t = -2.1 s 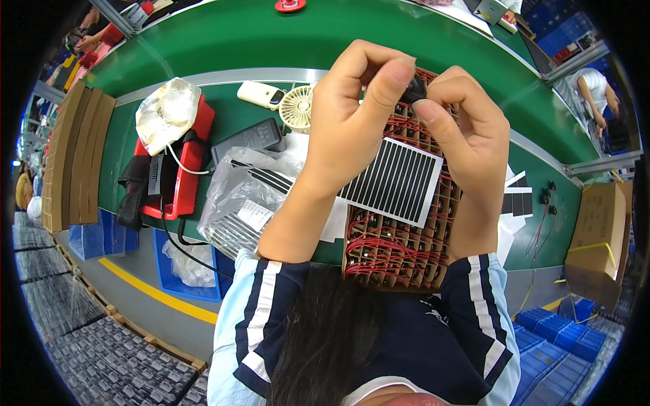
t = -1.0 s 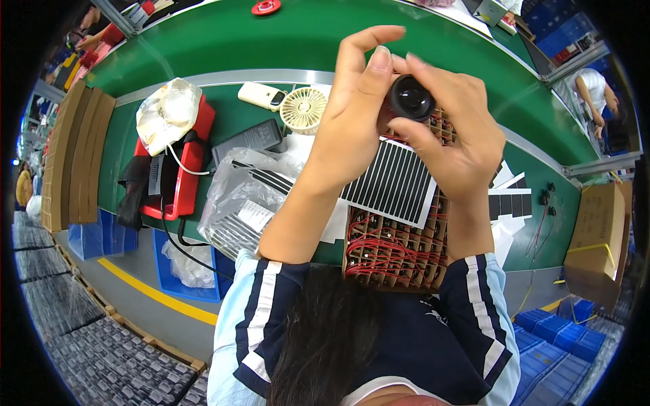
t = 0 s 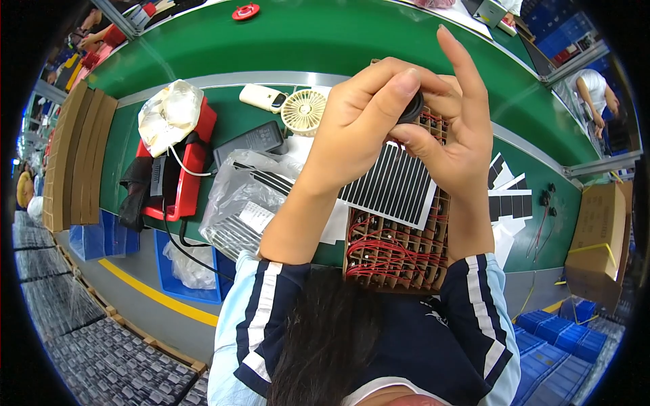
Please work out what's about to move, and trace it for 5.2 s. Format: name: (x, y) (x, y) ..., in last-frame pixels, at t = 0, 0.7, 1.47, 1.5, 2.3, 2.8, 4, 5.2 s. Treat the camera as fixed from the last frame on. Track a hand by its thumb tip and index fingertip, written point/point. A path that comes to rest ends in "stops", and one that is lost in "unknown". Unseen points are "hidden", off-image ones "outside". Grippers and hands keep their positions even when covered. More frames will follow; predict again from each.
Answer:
round black speaker with red wire: (408, 105) (279, 72) (219, 55) (228, 52) (306, 59) (308, 60) (309, 66) (331, 71)
left hand: (406, 73)/(435, 79) (240, 59)/(304, 34) (187, 60)/(221, 28) (198, 58)/(230, 26) (316, 60)/(328, 38) (323, 63)/(326, 40) (323, 68)/(328, 46) (344, 71)/(343, 55)
right hand: (387, 138)/(448, 38) (473, 126)/(471, 91) (500, 219)/(501, 219) (499, 221)/(500, 221) (484, 214)/(487, 219) (483, 209)/(485, 216) (482, 210)/(486, 217) (494, 197)/(496, 200)

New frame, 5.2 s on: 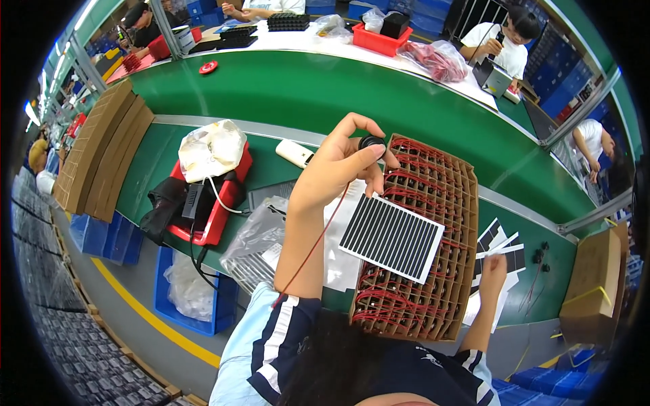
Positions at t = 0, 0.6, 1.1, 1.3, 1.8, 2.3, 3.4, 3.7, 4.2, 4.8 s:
round black speaker with red wire: (372, 147) (400, 161) (402, 170) (403, 171) (404, 170) (405, 170) (401, 173) (397, 172) (392, 139) (382, 158)
left hand: (382, 148)/(382, 135) (407, 173)/(406, 146) (406, 184)/(411, 156) (407, 186)/(413, 158) (407, 186)/(413, 157) (410, 185)/(413, 160) (403, 184)/(407, 162) (399, 183)/(402, 163) (403, 150)/(396, 126) (408, 149)/(399, 163)
right hand: (489, 257)/(491, 260) (437, 172)/(434, 169) (422, 167)/(419, 167) (421, 168)/(417, 168) (420, 168)/(416, 165) (417, 171)/(419, 133) (403, 166)/(384, 148) (404, 165)/(384, 152) (407, 212)/(385, 208) (434, 228)/(434, 247)

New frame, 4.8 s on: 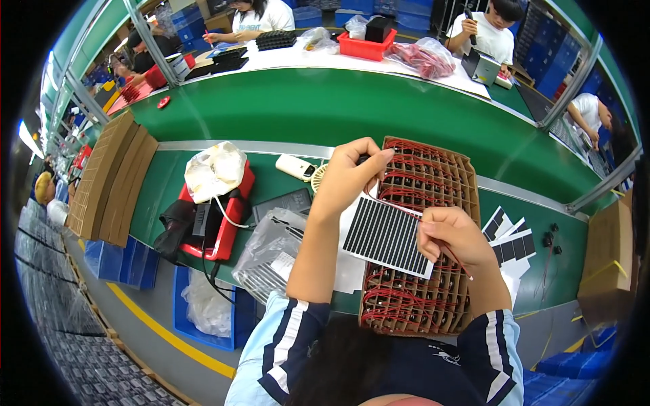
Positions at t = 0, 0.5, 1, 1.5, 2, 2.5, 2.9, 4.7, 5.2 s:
round black speaker with red wire: (366, 162) (356, 160) (363, 167) (404, 180) (406, 179) (430, 223) (549, 246) stops
round black speaker with red wire: hidden hidden hidden hidden hidden hidden hidden (359, 120) (412, 204)
white sheet of black adhesive strips: (390, 235) (390, 235) (390, 235) (390, 235) (390, 235) (390, 235) (390, 235) (366, 233) (369, 241)
left hand: (386, 150)/(380, 165) (375, 133)/(376, 152) (383, 146)/(389, 150) (400, 156)/(406, 149) (419, 154)/(420, 140) (430, 202)/(427, 192) (442, 236)/(443, 223) (321, 114)/(353, 109) (405, 193)/(426, 201)
right hand: (421, 223)/(425, 241) (421, 227)/(426, 244) (444, 243)/(452, 256) (548, 174)/(526, 190) (522, 176)/(462, 165) (494, 250)/(488, 246) (571, 248)/(571, 241) (387, 203)/(379, 192) (389, 217)/(391, 198)

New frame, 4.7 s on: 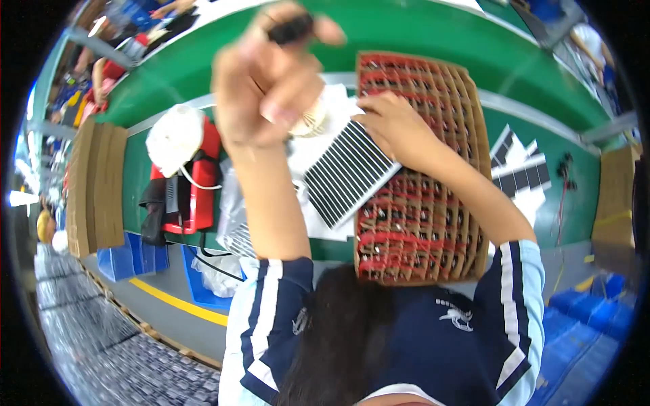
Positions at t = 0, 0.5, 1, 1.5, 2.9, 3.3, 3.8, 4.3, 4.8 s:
round black speaker with red wire: (290, 28) (403, 131) (398, 151) (392, 148) (400, 150) (400, 100) (385, 87) (396, 94) (397, 88)
white sheet of black adhesive strips: (350, 173) (357, 180) (353, 180) (353, 180) (347, 182) (323, 179) stops
thin black adhesive strip: hidden hidden hidden hidden (438, 117) (449, 122) (420, 96) (433, 114) (428, 102)
left hand: (233, 38)/(273, 15) (392, 117)/(420, 125) (394, 137)/(411, 152) (387, 135)/(405, 150) (397, 151)/(413, 151) (405, 108)/(411, 99) (386, 91)/(389, 77) (378, 78)/(385, 78) (371, 67)/(390, 63)
right hand: (372, 131)/(360, 119) (379, 147)/(379, 124) (387, 149)/(383, 123) (385, 145)/(379, 113) (433, 102)/(418, 68) (427, 92)/(422, 90) (422, 91)/(411, 80) (427, 93)/(420, 84) (431, 93)/(420, 83)

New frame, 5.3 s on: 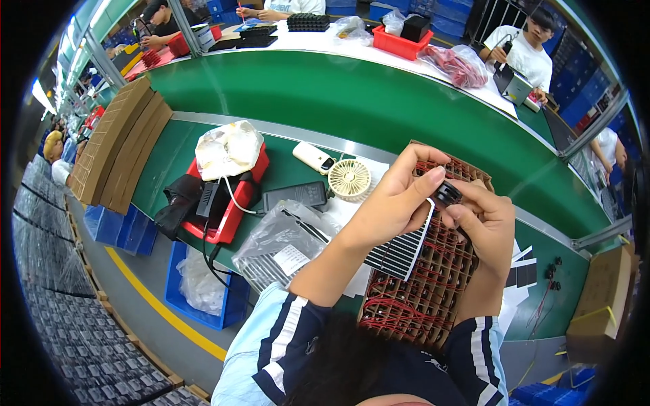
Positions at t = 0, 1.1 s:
round black speaker with red wire: (448, 194) (423, 162)
thin black adhesive strip: (457, 221) (430, 166)
left hand: (434, 164)/(444, 160) (431, 175)/(427, 145)
right hand: (448, 209)/(445, 182) (458, 202)/(462, 177)

